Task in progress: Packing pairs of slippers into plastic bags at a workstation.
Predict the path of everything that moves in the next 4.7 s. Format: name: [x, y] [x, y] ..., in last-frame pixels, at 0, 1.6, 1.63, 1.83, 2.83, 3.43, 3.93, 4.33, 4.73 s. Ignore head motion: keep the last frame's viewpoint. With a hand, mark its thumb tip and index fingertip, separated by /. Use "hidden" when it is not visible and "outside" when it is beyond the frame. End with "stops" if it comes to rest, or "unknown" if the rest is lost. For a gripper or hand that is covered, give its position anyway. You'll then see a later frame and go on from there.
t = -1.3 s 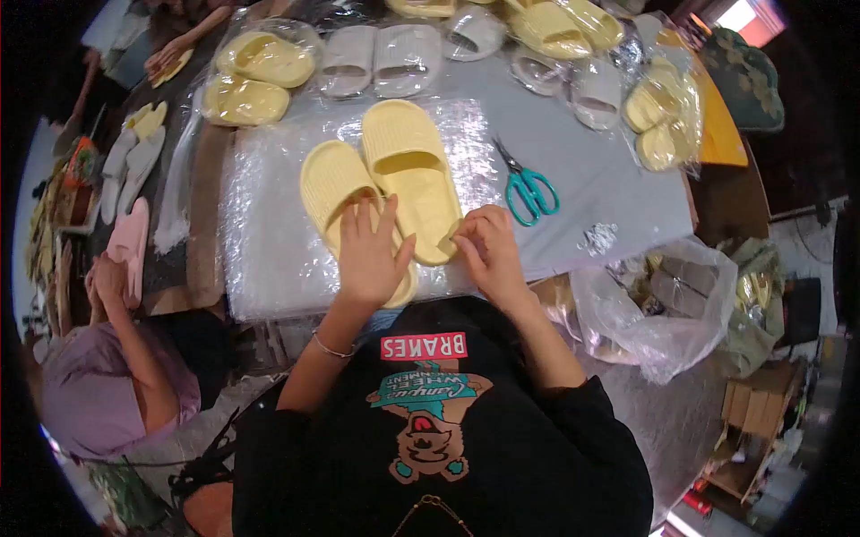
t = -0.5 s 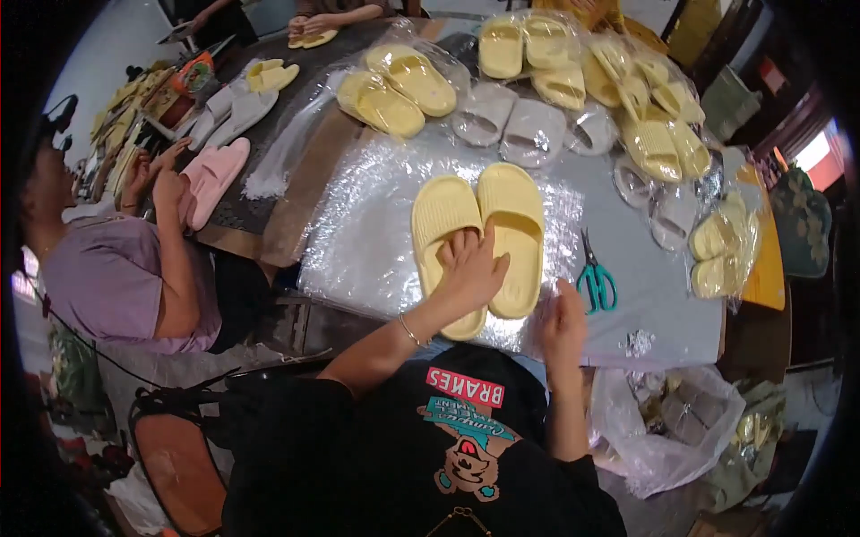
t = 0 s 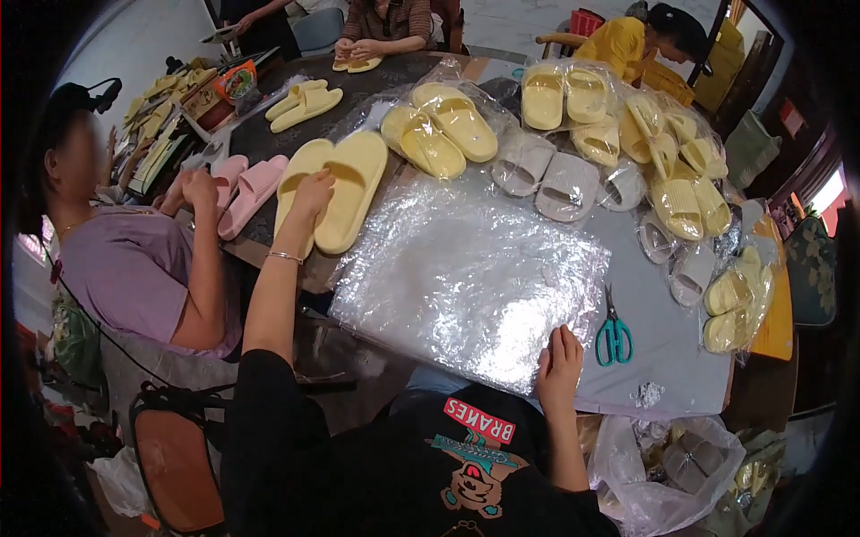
pair of yellow slippers: [332, 192] [312, 202] stops
yellow ribbed slipper (left foot): [423, 142] [455, 310] [458, 310] [478, 314] [470, 307] [640, 330] [448, 299] [512, 312] [512, 310]
yellow ribbed slipper (right foot): [456, 121] [505, 275] [507, 273] [523, 264] [494, 255] [675, 274] [506, 268] [568, 291] [568, 291]
clear plastic bag: [441, 128] [490, 298] [491, 298] [504, 294] [488, 285] [475, 290] [476, 281] [460, 284] [461, 280]
left hand: [332, 175]/[331, 169] [460, 358]/[456, 357] [446, 339]/[444, 335] [422, 288]/[418, 259] [404, 251]/[397, 258] [402, 266]/[404, 242] [424, 288]/[430, 257] [449, 256]/[450, 221] [441, 219]/[429, 190]
right hand: [547, 353]/[557, 330] [503, 323]/[514, 284] [512, 319]/[525, 279] [575, 301]/[585, 270] [487, 286]/[490, 268] [663, 321]/[670, 301] [474, 279]/[484, 275] [537, 298]/[549, 294] [537, 297]/[549, 294]

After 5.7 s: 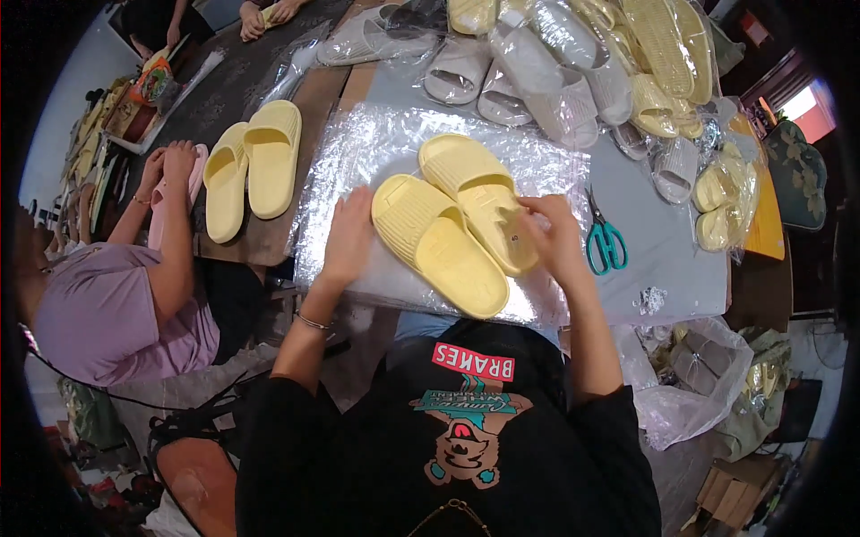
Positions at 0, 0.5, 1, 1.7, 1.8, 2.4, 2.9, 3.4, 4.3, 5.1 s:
yellow ribbed slipper (left foot): [439, 246] [439, 246] [439, 246] [439, 246] [439, 246] [420, 228] [436, 228] [431, 221] stops
teal scissors: [602, 238] [602, 238] [602, 238] [602, 238] [602, 238] [602, 238] [605, 235] [611, 247] [517, 286] [504, 275]
left hand: [370, 223]/[368, 190] [468, 216]/[480, 173] [468, 220]/[482, 177] [470, 223]/[479, 181] [476, 255]/[477, 213] [494, 233]/[453, 187] [479, 255]/[471, 213] [469, 241]/[469, 209] [454, 237]/[451, 231] [455, 235]/[451, 230]
right hand: [513, 225]/[513, 206] [514, 245]/[513, 236] [527, 247]/[531, 244] [659, 294]/[661, 296] [657, 289]/[663, 288] [554, 253]/[561, 227] [609, 256]/[622, 240] [605, 260]/[616, 241] [505, 306]/[531, 294] [487, 287]/[513, 291]

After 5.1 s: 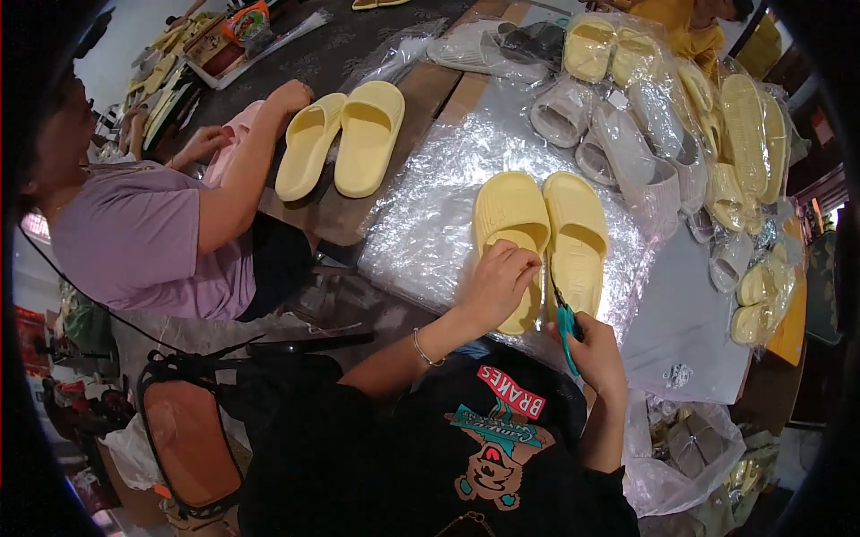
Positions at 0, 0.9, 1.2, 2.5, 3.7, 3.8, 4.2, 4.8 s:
yellow ribbed slipper (left foot): [511, 247] [511, 247] [511, 247] [511, 247] [509, 250] [512, 247] [515, 246] [538, 222]
yellow ribbed slipper (right foot): [576, 246] [576, 246] [576, 246] [576, 246] [576, 246] [571, 247] [585, 237] [577, 297]
teal scissors: [564, 320] [644, 302] [646, 317] stops
left hand: [535, 270]/[533, 264] [572, 352]/[572, 343] [583, 378]/[588, 369] [541, 296]/[550, 259] [498, 239]/[462, 197] [503, 237]/[468, 198] [499, 226]/[477, 207] [519, 222]/[538, 203]
right hand: [550, 327]/[568, 336] [629, 322]/[632, 310] [563, 360]/[560, 346] [604, 382]/[607, 378] [604, 297]/[593, 276] [590, 252]/[577, 232] [604, 239]/[600, 209] [607, 355]/[602, 306]

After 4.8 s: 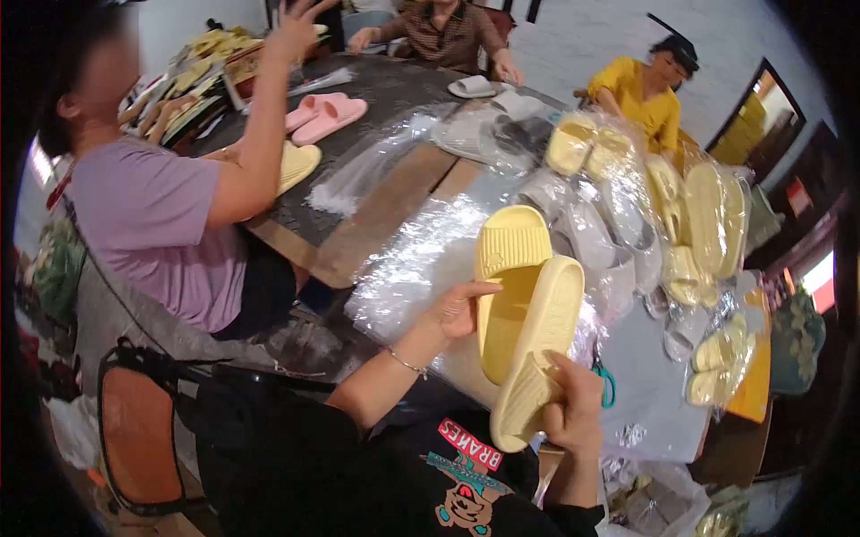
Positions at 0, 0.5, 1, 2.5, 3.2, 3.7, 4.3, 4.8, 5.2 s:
yellow ribbed slipper (left foot): [511, 291] [503, 286] [523, 317] [384, 169] hidden hidden hidden hidden hidden
yellow ribbed slipper (right foot): [537, 353] [525, 373] [526, 375] [372, 179] hidden hidden hidden hidden hidden
pair of grey slippers: [611, 248] [611, 248] [611, 248] [611, 248] [596, 251] [611, 225] [531, 314] [498, 315] [499, 310]
clear plastic bag: [611, 252] [611, 252] [611, 252] [611, 252] [595, 255] [610, 229] [535, 319] [501, 326] [500, 323]
left hand: [495, 289]/[513, 277] [479, 255]/[518, 265] [510, 294]/[542, 307] [485, 325]/[503, 285] [496, 339]/[509, 300] [497, 331]/[511, 296] [447, 310]/[458, 303] [406, 269]/[390, 244] [403, 271]/[405, 262]
right hand: [562, 405]/[558, 359] [541, 407]/[523, 377] [543, 371]/[538, 355] unknown

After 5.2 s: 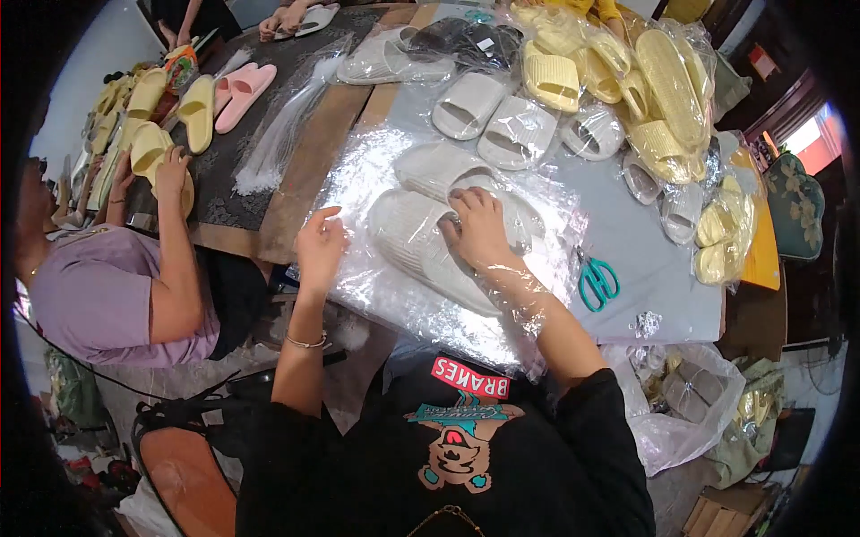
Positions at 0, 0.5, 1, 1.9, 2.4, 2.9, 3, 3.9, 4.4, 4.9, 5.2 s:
pair of grey slippers: [454, 226] [471, 251] [606, 270] [513, 265] [507, 257] [479, 268] stops
clear plastic bag: [460, 239] [451, 249] [436, 247] [411, 246] [411, 246] hidden hidden hidden hidden hidden hidden
left hand: [339, 223]/[339, 213] [323, 238]/[319, 212] [380, 252]/[372, 212] [374, 246]/[370, 210] [387, 252]/[376, 207] [435, 254]/[436, 215] stops
right hand: [444, 227]/[451, 200] [478, 259]/[468, 235] [614, 289]/[617, 272] [513, 267]/[524, 254] [512, 264]/[517, 247] [549, 257]/[551, 245] [544, 254]/[545, 245] [535, 257]/[540, 255] stops

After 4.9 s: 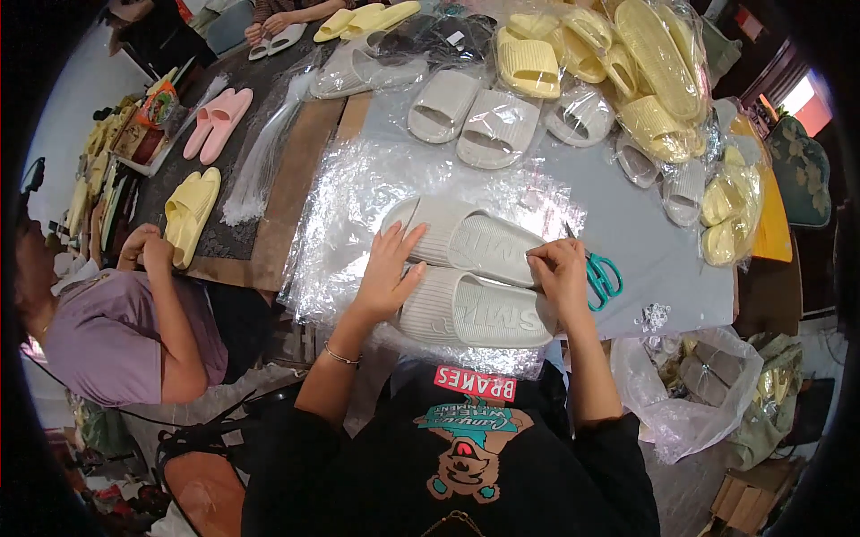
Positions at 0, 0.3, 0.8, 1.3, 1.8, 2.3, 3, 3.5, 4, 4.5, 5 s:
pair of grey slippers: [470, 274] [470, 274] [470, 274] [470, 274] [461, 265] [272, 192] [285, 202] stops
pair of grey slippers: [472, 118] [472, 118] [472, 118] [472, 118] [472, 118] [472, 118] [465, 114] [497, 111] [444, 152] [449, 253] [453, 260]
clear plastic bag: [472, 115] [472, 115] [472, 115] [472, 115] [472, 115] [472, 115] [465, 111] [497, 108] [452, 145] [453, 253] [458, 260]
left hand: [424, 269]/[422, 227] [422, 270]/[420, 229] [415, 265]/[413, 224] [404, 259]/[389, 224] [391, 251]/[404, 233] [264, 110]/[273, 126] [423, 100]/[408, 118] [461, 97]/[451, 94] [351, 133]/[363, 124] [374, 192]/[360, 160] [371, 243]/[365, 212]
right hand: [532, 261]/[535, 255] [531, 258]/[534, 256] [538, 268]/[542, 265] [654, 304]/[656, 306] [563, 279]/[558, 268] [525, 293]/[532, 271] [513, 294]/[523, 273] [519, 295]/[528, 275] [518, 294]/[527, 274] [548, 281]/[547, 266] [542, 298]/[546, 316]

